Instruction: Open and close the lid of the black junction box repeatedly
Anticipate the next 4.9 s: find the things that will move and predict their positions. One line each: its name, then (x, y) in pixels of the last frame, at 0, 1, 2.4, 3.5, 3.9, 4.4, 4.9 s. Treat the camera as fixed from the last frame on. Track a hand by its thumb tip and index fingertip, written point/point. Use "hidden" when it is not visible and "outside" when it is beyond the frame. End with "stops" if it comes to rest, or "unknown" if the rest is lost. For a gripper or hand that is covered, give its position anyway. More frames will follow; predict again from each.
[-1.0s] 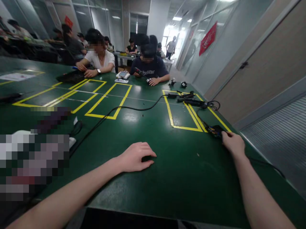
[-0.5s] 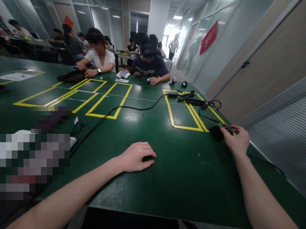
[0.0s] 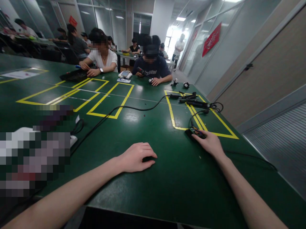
black junction box base: (191, 135) (155, 175) (155, 160) stops
circuit board with black power cord: (197, 132) (155, 157) (155, 151) (155, 149) (155, 148) (155, 148) (157, 158)
left hand: (154, 162)/(157, 162) (154, 177)/(158, 144) (147, 149)/(150, 146) (149, 157)/(151, 144) (150, 150)/(151, 141) (143, 145)/(143, 147) (143, 154)/(143, 156)
right hand: (192, 134)/(195, 133) (158, 160)/(154, 154) (160, 155)/(154, 146) (162, 162)/(158, 145) (162, 155)/(159, 141) (168, 146)/(168, 152) (167, 154)/(171, 161)

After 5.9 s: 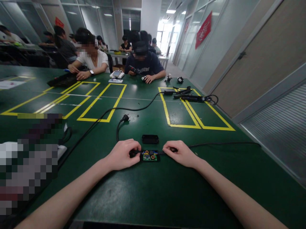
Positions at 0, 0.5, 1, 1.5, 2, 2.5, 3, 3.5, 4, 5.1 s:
black junction box lid: (150, 139) (150, 139) (150, 139) (150, 139) (149, 140) (150, 145) (151, 148) (150, 153) (152, 153) (149, 158)
left hand: (138, 154)/(139, 154) (139, 156)/(143, 155) (140, 156)/(142, 158) (140, 154)/(144, 153) (140, 152)/(148, 144) (140, 151)/(141, 149) (140, 152)/(145, 145) (141, 159)/(146, 151) (142, 160)/(146, 153) (148, 163)/(144, 158)
right hand: (161, 148)/(164, 155) (162, 156)/(160, 157) (159, 160)/(163, 160) (157, 161)/(162, 159) (157, 146)/(152, 139) (158, 148)/(154, 142) (158, 152)/(156, 148) (157, 161)/(153, 152) (158, 162)/(153, 151) (151, 165)/(147, 156)

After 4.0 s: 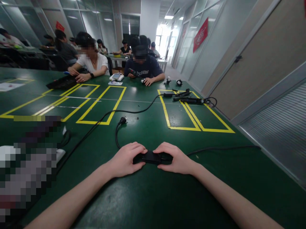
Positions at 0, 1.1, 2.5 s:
left hand: (142, 163)/(146, 157) (148, 167)/(144, 162) (152, 167)/(150, 157)
right hand: (158, 166)/(153, 155) (151, 169)/(147, 159) (153, 168)/(149, 157)

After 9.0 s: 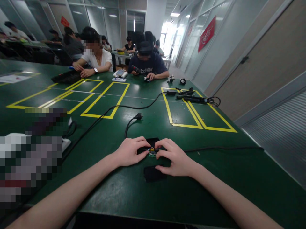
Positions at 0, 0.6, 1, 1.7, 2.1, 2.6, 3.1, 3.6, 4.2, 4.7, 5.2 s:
black junction box base: (154, 173) (153, 158) (155, 157) (156, 155) (156, 155) (154, 151) (153, 153) (154, 154) (154, 154) (153, 154) (152, 152)
black junction box lid: (153, 142) (153, 142) (153, 142) (153, 142) (153, 142) (153, 142) (153, 142) (153, 140) (156, 142) (154, 149) (152, 148)
left hand: (148, 151)/(151, 149) (145, 146)/(149, 147) (145, 146)/(149, 144) (145, 150)/(147, 151) (144, 148)/(147, 148) (144, 147)/(147, 147) (146, 150)/(147, 151) (144, 141)/(144, 144) (144, 143)/(145, 145) (141, 147)/(147, 144) (149, 156)/(149, 147)
right hand: (156, 166)/(158, 160) (157, 150)/(156, 144) (158, 150)/(153, 142) (171, 150)/(169, 152) (167, 149)/(162, 148) (164, 149)/(159, 150) (162, 145)/(165, 153) (161, 143)/(160, 139) (161, 145)/(160, 141) (160, 156)/(160, 152) (158, 155)/(155, 147)

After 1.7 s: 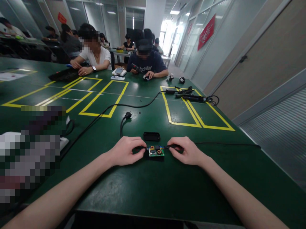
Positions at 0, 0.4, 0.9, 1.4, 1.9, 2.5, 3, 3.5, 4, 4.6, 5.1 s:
black junction box base: (155, 158) (155, 158) (153, 150) (152, 151) (153, 153) (153, 153) (151, 153) (151, 151) (155, 154) stops
black junction box lid: (152, 136) (152, 136) (152, 136) (152, 136) (152, 139) (154, 140) (153, 148) (150, 147) (153, 149) (154, 152) (154, 153)
left hand: (144, 149)/(146, 150) (142, 147)/(146, 147) (143, 146)/(146, 146) (145, 149)/(146, 149) (143, 140)/(143, 142) (142, 141)/(144, 144) (140, 146)/(145, 143) (148, 155)/(148, 146) (148, 156)/(147, 150) (154, 157)/(153, 150) (152, 156)/(156, 148)
right hand: (169, 148)/(168, 150) (166, 147)/(161, 146) (163, 148)/(158, 148) (161, 144)/(163, 152) (160, 141)/(159, 138) (160, 144)/(159, 139) (159, 155)/(159, 150) (157, 154)/(154, 145) (155, 158)/(150, 144) (156, 158)/(152, 149) (158, 155)/(154, 149)

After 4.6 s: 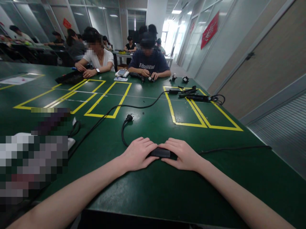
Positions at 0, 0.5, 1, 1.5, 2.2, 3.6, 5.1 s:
black junction box base: (161, 156) (160, 156) (160, 155) (160, 155) (160, 155) (160, 153) (232, 121)
black junction box lid: (161, 152) (160, 152) (160, 152) (160, 153) (160, 152) (160, 149) (233, 118)
left hand: (159, 157)/(157, 150) (157, 156)/(161, 148) (157, 155)/(159, 151) (157, 155)/(160, 149) (156, 155)/(159, 150) (158, 155)/(158, 149) (158, 159)/(161, 159)
right hand: (161, 158)/(157, 149) (162, 156)/(159, 149) (164, 154)/(163, 151) (163, 154)/(165, 153) (164, 154)/(165, 153) (162, 156)/(158, 149) (234, 121)/(232, 117)

